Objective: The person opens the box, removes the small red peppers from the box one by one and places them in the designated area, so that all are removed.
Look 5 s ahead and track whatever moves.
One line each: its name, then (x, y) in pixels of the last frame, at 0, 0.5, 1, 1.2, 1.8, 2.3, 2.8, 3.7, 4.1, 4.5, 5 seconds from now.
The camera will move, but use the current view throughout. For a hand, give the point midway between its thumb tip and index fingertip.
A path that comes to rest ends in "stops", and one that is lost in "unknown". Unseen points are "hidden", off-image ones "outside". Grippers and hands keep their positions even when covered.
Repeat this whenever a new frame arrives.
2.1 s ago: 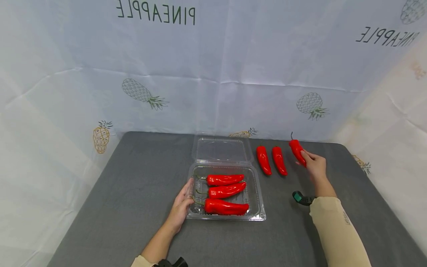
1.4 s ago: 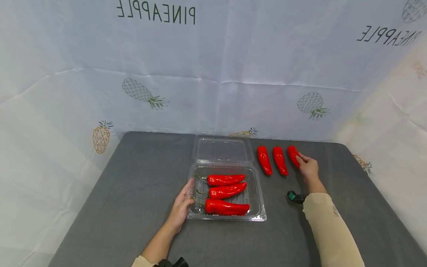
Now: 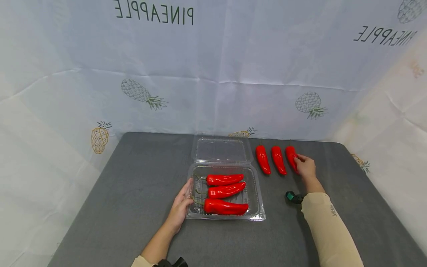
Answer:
red pepper: (225, 208) (225, 208) (225, 208) (225, 208) (225, 208) (225, 208) (225, 208) (223, 207) (225, 198) (227, 198) (234, 189)
right hand: (300, 156) (296, 147) (279, 144) (271, 146) (247, 157) (225, 184) (216, 205) (216, 212) (217, 206) (220, 201) (228, 186)

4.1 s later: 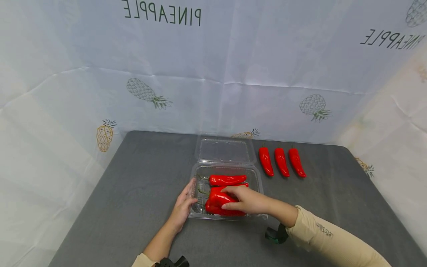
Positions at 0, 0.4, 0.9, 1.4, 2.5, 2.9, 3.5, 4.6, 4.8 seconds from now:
red pepper: (228, 199) (230, 198) (237, 190) (260, 186) (297, 167) (309, 163) (316, 157) (312, 159) (312, 159)
right hand: (220, 206) (223, 201) (231, 187) (253, 179) (302, 162) (317, 158) (323, 152) (319, 156) (318, 157)

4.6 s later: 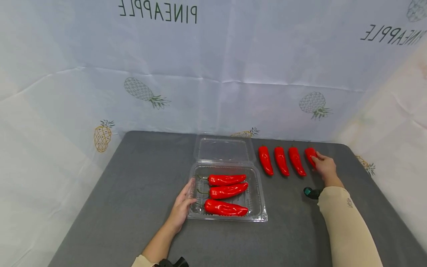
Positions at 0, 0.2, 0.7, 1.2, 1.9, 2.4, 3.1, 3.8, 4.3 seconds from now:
right hand: (319, 154) (318, 155) (319, 155) (318, 157) (314, 153) (304, 150) (275, 155) (242, 167) (223, 194)

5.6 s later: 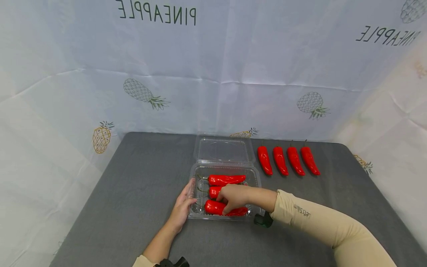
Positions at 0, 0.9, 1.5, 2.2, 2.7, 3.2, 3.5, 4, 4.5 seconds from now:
red pepper: (225, 209) (227, 210) (224, 209) (238, 200) (258, 192) (277, 195) (274, 194) (270, 198) (268, 200)
right hand: (220, 212) (221, 211) (214, 209) (233, 195) (257, 184) (279, 186) (277, 188) (271, 192) (270, 196)

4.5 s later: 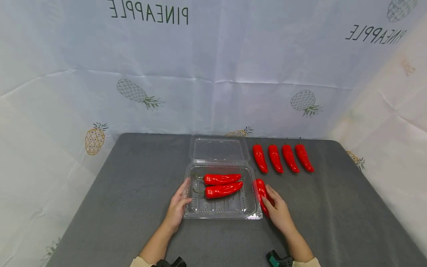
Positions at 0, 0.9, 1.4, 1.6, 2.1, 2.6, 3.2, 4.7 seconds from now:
right hand: (266, 194) (267, 187) (247, 185) (237, 188) (225, 195) (222, 197) (214, 202) (218, 188)

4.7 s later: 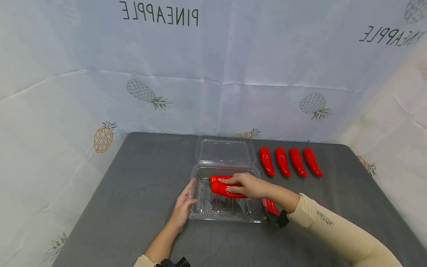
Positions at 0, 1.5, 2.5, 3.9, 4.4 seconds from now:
red pepper: (230, 191) (273, 189) (290, 198) (286, 200) (288, 205)
right hand: (223, 189) (273, 183) (293, 192) stops

